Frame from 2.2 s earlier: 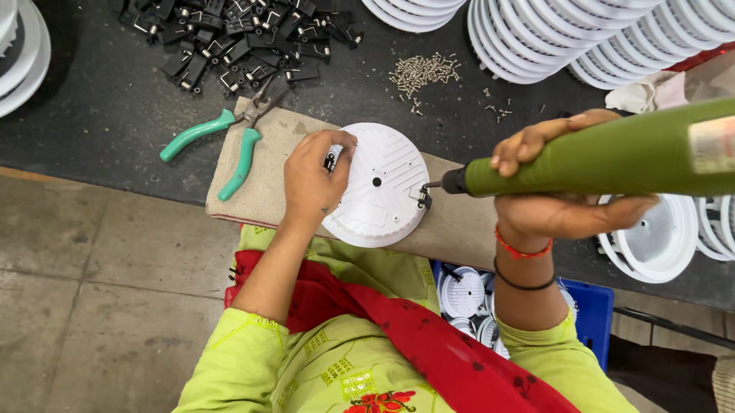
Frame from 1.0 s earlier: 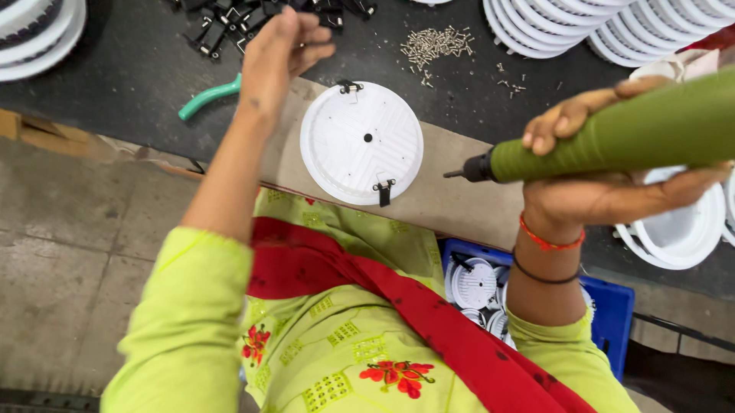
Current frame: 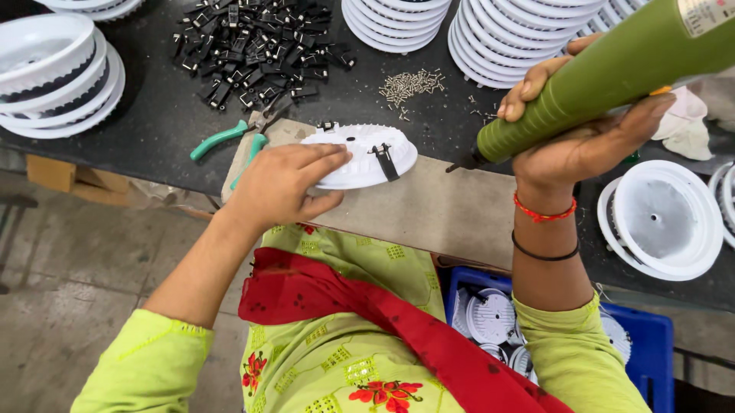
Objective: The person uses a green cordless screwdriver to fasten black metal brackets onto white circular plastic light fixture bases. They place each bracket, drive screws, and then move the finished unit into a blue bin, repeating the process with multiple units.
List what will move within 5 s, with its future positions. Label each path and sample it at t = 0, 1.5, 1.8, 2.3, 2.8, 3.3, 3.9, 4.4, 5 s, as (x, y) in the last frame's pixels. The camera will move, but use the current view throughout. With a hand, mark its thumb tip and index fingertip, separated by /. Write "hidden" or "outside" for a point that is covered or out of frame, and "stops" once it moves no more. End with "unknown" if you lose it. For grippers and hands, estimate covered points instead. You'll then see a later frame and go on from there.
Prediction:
green electric screwdriver: (609, 75) (598, 82) (600, 79) (567, 100) (515, 111) (514, 96) (485, 105) (469, 108) (456, 96)
white round fixture base: (358, 156) (373, 161) (375, 158) (385, 175) (351, 185) (327, 152) stops
left hand: (339, 196)/(347, 155) (375, 207)/(376, 173) (377, 204)/(377, 170) (414, 231)/(415, 197) (309, 196)/(314, 180) (342, 202)/(334, 181) (348, 193)/(341, 182) stops
right hand: (668, 117)/(571, 65) (665, 112)/(563, 68) (666, 110)/(567, 65) (627, 127)/(553, 83) (550, 113)/(505, 88) (535, 125)/(461, 85) (496, 138)/(421, 107) (478, 140)/(414, 100) (460, 116)/(394, 97)

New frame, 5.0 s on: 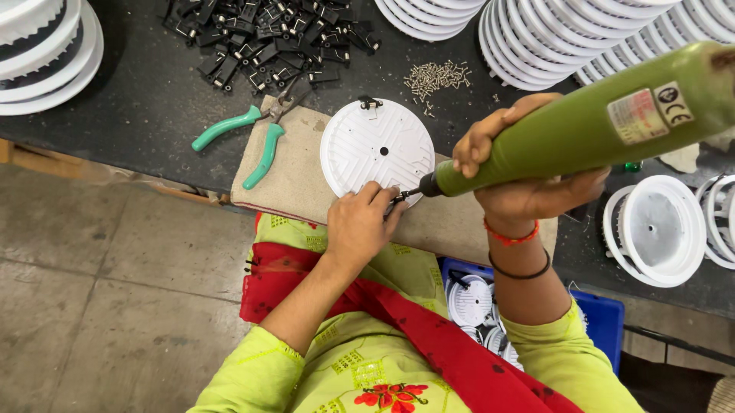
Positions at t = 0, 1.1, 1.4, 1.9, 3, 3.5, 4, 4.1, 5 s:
green electric screwdriver: (580, 128) (570, 155) (583, 139) (706, 76) outside stops
white round fixture base: (378, 154) (372, 142) (375, 154) (405, 205) (365, 169) (426, 204) (655, 235) (660, 228) (685, 232)
left hand: (403, 205)/(394, 194) (400, 200)/(391, 189) (391, 224)/(392, 192) (399, 244)/(416, 193) (349, 197)/(362, 140) (447, 220)/(457, 178) (470, 216)/(466, 212) (427, 162)/(423, 168) outside
right hand: (614, 165)/(514, 124) (549, 201)/(498, 136) (561, 175)/(513, 130) (705, 168)/(726, 110) (396, 210)/(416, 161) (621, 247)/(634, 241) (669, 274)/(654, 274) (679, 262)/(660, 266) (708, 271)/(715, 271)

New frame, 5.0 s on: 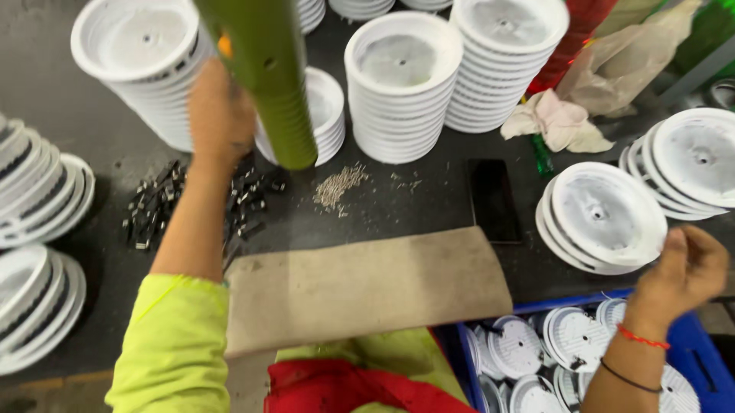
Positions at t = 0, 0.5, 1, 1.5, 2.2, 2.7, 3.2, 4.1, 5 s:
green electric screwdriver: (262, 52) (351, 133) (445, 196) (432, 229) (415, 230) (426, 183) (450, 117) stops
white round fixture base: (138, 37) (312, 283) (305, 274) (304, 266) stops
black spring bracket: hidden hidden hidden hidden hidden hidden hidden (339, 288) (346, 302)
left hand: (247, 74)/(234, 57) (259, 275)/(264, 269) (346, 304)/(322, 268) (346, 300)/(321, 264) (346, 306)/(323, 266) (278, 234)/(272, 222) unknown
right hand: (669, 237)/(675, 234) (330, 206)/(351, 127) (355, 254)/(364, 217) (345, 267)/(357, 240) (330, 275)/(344, 247) (337, 255)/(346, 227) (385, 268)/(378, 260) (352, 299)/(345, 286) (360, 302)/(354, 294)

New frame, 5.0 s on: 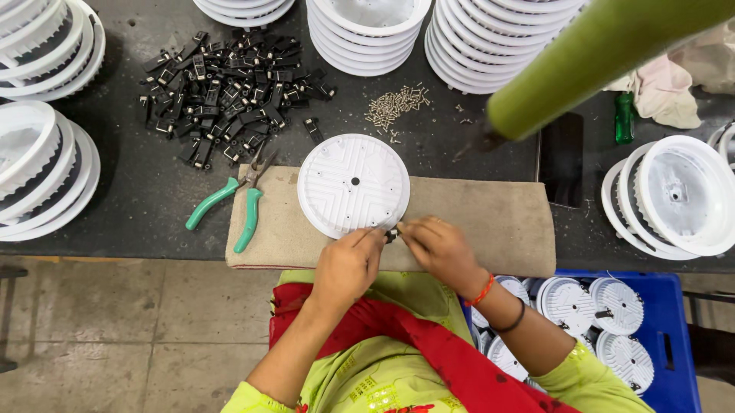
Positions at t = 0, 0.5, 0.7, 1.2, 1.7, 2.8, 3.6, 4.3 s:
black spring bracket: (392, 234) (389, 241) (390, 237) (388, 258) (397, 270) (395, 229) (391, 223) (392, 222)
left hand: (379, 241)/(382, 231) (377, 248)/(376, 244) (374, 238)/(380, 243) (385, 246)/(384, 255) (385, 272)/(394, 273) (383, 214)/(383, 204) (388, 221)/(382, 220) (389, 221)/(380, 223)
right hand: (405, 237)/(400, 228) (400, 244)/(397, 237) (402, 233)/(397, 229) (400, 267)/(402, 261) (408, 276)/(411, 274) (388, 252)/(388, 237) (404, 141)/(400, 138) (418, 158)/(414, 151)

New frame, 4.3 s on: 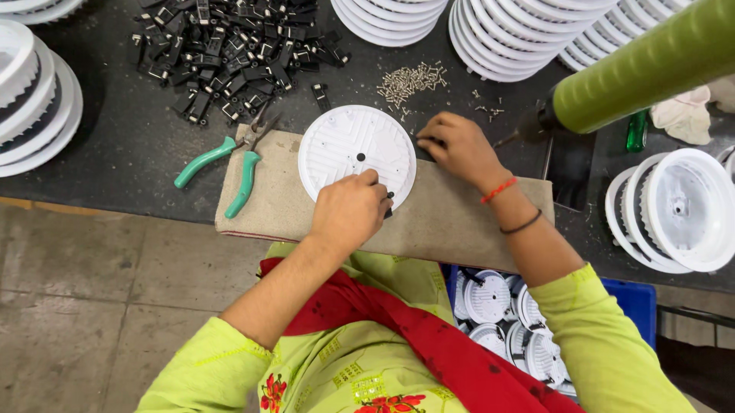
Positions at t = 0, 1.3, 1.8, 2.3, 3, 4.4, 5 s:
green electric screwdriver: (655, 63) (655, 63) (655, 63) (655, 63) (655, 63) (657, 44) (592, 154)
right hand: (423, 143)/(420, 135) (419, 123)/(419, 114) (420, 120)/(420, 111) (419, 120)/(419, 109) (417, 115)/(415, 109) (576, 83)/(639, 39) (480, 156)/(513, 126)

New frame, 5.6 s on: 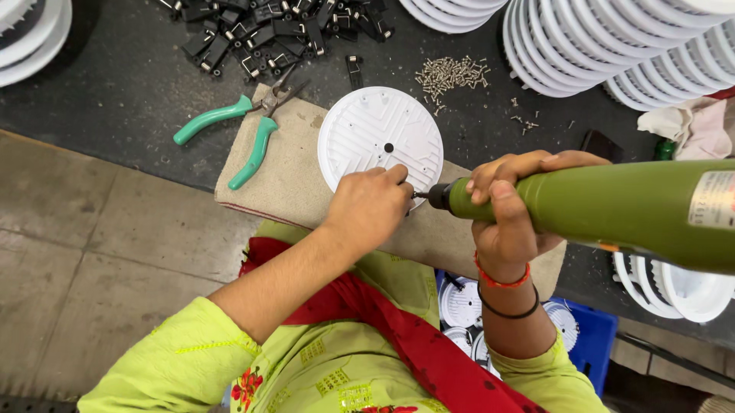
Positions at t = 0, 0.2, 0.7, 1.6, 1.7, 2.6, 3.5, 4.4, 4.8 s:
green electric screwdriver: (614, 206) (600, 205) (629, 164) outside outside outside outside (633, 193) (609, 206)
left hand: (406, 203)/(397, 203) (404, 201)/(398, 203) (402, 211)/(397, 195) (404, 221)/(386, 168) (403, 221)/(387, 168) (400, 220)/(388, 168) (404, 221)/(385, 167) (409, 216)/(381, 156) (411, 217)/(382, 156)
right hand: (504, 185)/(550, 168) (493, 186)/(538, 170) (509, 168)/(545, 143) (432, 112)/(436, 102) (430, 110)/(434, 102) (410, 213)/(406, 208) (605, 210)/(658, 195) (490, 185)/(517, 172) (467, 190)/(501, 177)

